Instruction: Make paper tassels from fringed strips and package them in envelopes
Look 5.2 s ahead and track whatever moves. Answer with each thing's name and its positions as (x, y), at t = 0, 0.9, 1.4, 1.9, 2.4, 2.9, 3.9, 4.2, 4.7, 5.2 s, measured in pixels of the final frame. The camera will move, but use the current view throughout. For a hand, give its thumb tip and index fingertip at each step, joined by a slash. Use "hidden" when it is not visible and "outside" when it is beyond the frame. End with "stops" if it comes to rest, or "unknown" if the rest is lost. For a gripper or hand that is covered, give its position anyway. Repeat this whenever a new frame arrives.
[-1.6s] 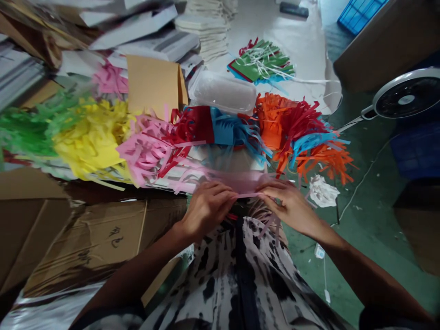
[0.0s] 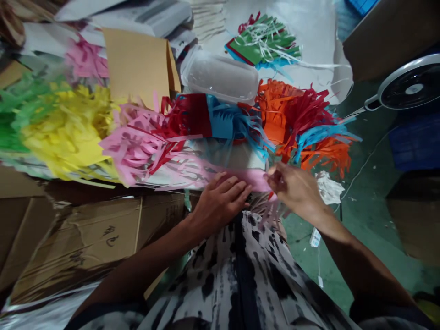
left hand: (249, 201)/(253, 189) (241, 197)/(248, 192) (245, 188)/(248, 185) (225, 183)/(225, 185) (223, 176)/(217, 182) (235, 185)/(243, 182) (225, 188)/(234, 185) (239, 183)/(241, 183) (223, 181)/(220, 184) (228, 180)/(231, 176)
right hand: (271, 177)/(273, 177) (266, 186)/(259, 190) (262, 186)/(256, 184) (260, 182)/(263, 185) (257, 176)/(263, 181) (253, 182)/(246, 177) (262, 180)/(255, 180) (253, 183)/(251, 179) (258, 179)/(260, 182) (256, 179)/(250, 175)

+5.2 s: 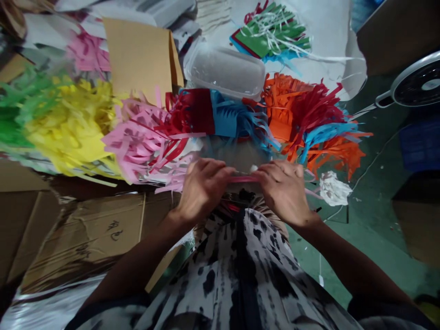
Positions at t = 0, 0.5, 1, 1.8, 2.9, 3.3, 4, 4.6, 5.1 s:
pink fringed paper strip: (243, 179) (240, 184) (248, 180) (243, 177) (247, 225) (256, 228) (237, 218) (210, 180) (196, 200)
left hand: (231, 179)/(235, 175) (210, 188)/(221, 183) (240, 179)/(241, 178) (225, 174)/(231, 172) (252, 212)/(252, 201) (260, 222)/(251, 215) (248, 179)/(241, 178) (226, 158)/(218, 155) (221, 158)/(217, 160)
right hand: (260, 178)/(253, 174) (270, 186)/(259, 181) (256, 180)/(255, 180) (261, 173)/(263, 173) (260, 190)/(253, 197) (266, 186)/(255, 191) (245, 160)/(245, 170) (233, 83)/(229, 84) (231, 113)/(232, 119)

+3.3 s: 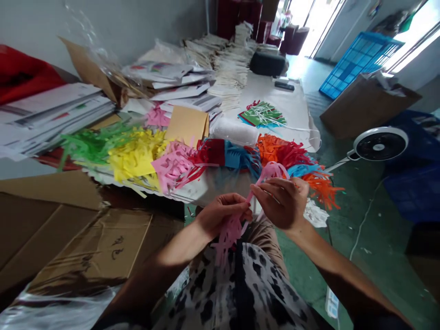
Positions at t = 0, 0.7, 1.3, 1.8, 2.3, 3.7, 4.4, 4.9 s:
pink fringed paper strip: (249, 198) (240, 199) (227, 188) (222, 190) (237, 202) (264, 217) (262, 169) (261, 144)
left hand: (252, 205)/(247, 208) (246, 185)/(242, 187) (233, 176)/(228, 176) (232, 173)/(229, 176) (244, 188)/(242, 189) (263, 199)/(258, 207) (248, 200)/(247, 204) (155, 164)/(150, 162)
right hand: (257, 192)/(250, 192) (245, 174)/(245, 181) (239, 137)/(236, 138) (238, 152)/(239, 155) (247, 182)/(248, 185) (269, 195)/(268, 200) unknown

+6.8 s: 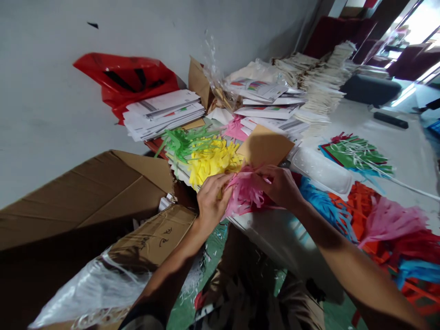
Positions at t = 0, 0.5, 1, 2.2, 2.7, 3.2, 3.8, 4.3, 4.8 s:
pink fringed paper strip: (245, 190) (243, 188) (241, 164) outside outside outside (318, 241) (307, 267) (312, 265)
left hand: (234, 188)/(235, 177) (231, 185)/(235, 182) (194, 167)/(196, 172) outside outside outside (269, 224)/(289, 197) (291, 274)/(301, 280) (306, 274)/(304, 272)
right hand: (254, 175)/(252, 182) (255, 170)/(254, 176) (291, 131)/(290, 141) outside outside/(389, 312) outside/(384, 328) (374, 281)/(357, 272) (331, 293)/(319, 282) (331, 287)/(329, 290)

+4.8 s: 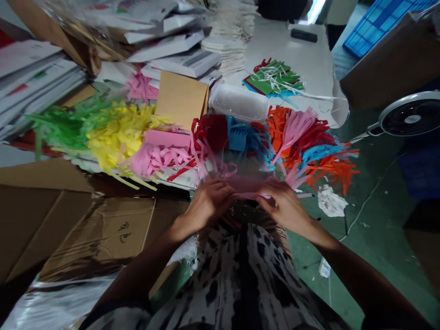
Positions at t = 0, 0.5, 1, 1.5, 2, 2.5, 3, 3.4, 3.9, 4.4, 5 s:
pink fringed paper strip: (246, 188) (243, 189) (242, 188) (244, 187) (245, 186) (237, 187) (245, 192) (243, 190) (242, 188) (234, 189) (246, 189)
left hand: (236, 195)/(237, 196) (231, 184)/(227, 189) (230, 182)/(224, 188) (233, 189)/(242, 181) (237, 202)/(245, 195) (218, 198)/(222, 191) (236, 199)/(241, 195) (232, 189)/(228, 191) (232, 186)/(229, 181) (205, 193)/(216, 194) (238, 193)/(242, 191)
right hand: (258, 195)/(257, 198) (255, 189)/(259, 195) (253, 184)/(262, 193) (252, 185)/(260, 191) (255, 201)/(243, 193) (255, 197)/(248, 196) (253, 197)/(250, 196) (256, 189)/(259, 191) (256, 186)/(254, 184) (269, 200)/(255, 194) (255, 194)/(251, 193)

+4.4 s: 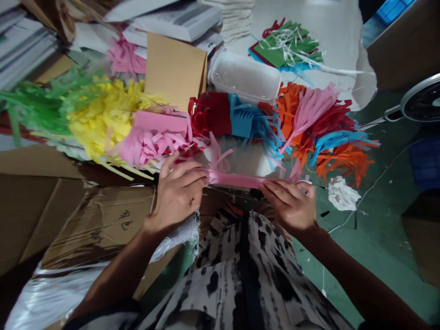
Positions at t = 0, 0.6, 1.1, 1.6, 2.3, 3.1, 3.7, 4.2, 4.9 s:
pink fringed paper strip: (237, 181) (249, 180) (246, 178) (248, 180) (254, 180) (251, 178) (251, 177) (245, 175) (247, 185)
left hand: (204, 185)/(217, 186) (240, 185)/(245, 183) (233, 175)/(227, 177) (236, 181)/(246, 183) (242, 180)/(245, 180) (239, 174)/(235, 173) (237, 174)/(231, 172) (226, 173)/(235, 174) (247, 184)/(247, 188)
right hand: (275, 192)/(260, 186) (259, 186)/(255, 184) (262, 177)/(268, 183) (262, 186)/(253, 184) (263, 188)/(258, 182) (265, 180)/(265, 180) (265, 178)/(267, 179) (267, 183)/(259, 182) (259, 185)/(250, 186)

